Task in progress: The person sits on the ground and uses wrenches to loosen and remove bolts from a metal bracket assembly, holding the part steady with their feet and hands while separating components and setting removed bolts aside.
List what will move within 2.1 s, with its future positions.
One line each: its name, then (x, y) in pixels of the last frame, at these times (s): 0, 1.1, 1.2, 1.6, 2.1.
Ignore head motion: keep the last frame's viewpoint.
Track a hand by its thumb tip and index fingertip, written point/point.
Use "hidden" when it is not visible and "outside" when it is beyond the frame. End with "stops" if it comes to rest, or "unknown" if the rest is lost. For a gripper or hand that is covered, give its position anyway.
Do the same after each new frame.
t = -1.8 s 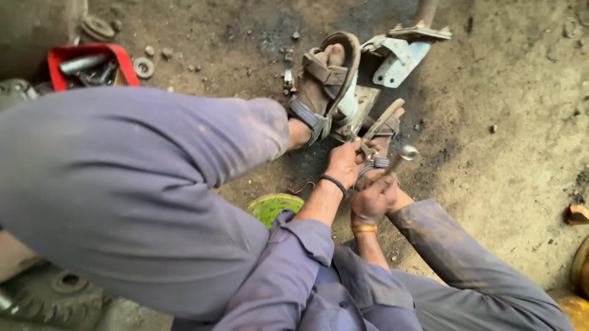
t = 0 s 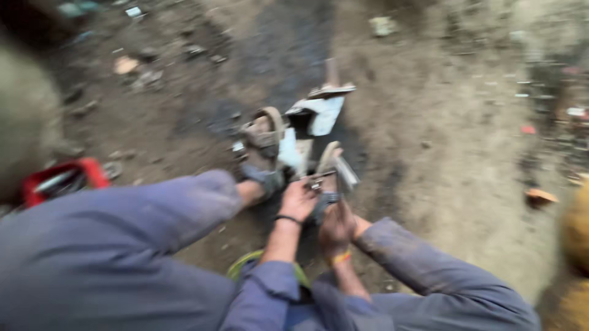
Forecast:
long silver ring wrench: (341, 187) (352, 171) (353, 170) (340, 179) (297, 204)
small metal wrench: (315, 180) (305, 187) (299, 190) (296, 188) (284, 184)
left hand: (307, 174)/(314, 174) (307, 177)/(312, 182) (304, 186)/(306, 192) (297, 191)/(294, 188) (285, 189)/(284, 177)
right hand: (338, 197)/(329, 209) (345, 197)/(342, 204) (345, 189)/(336, 212) (342, 193)/(331, 202) (295, 225)/(299, 207)

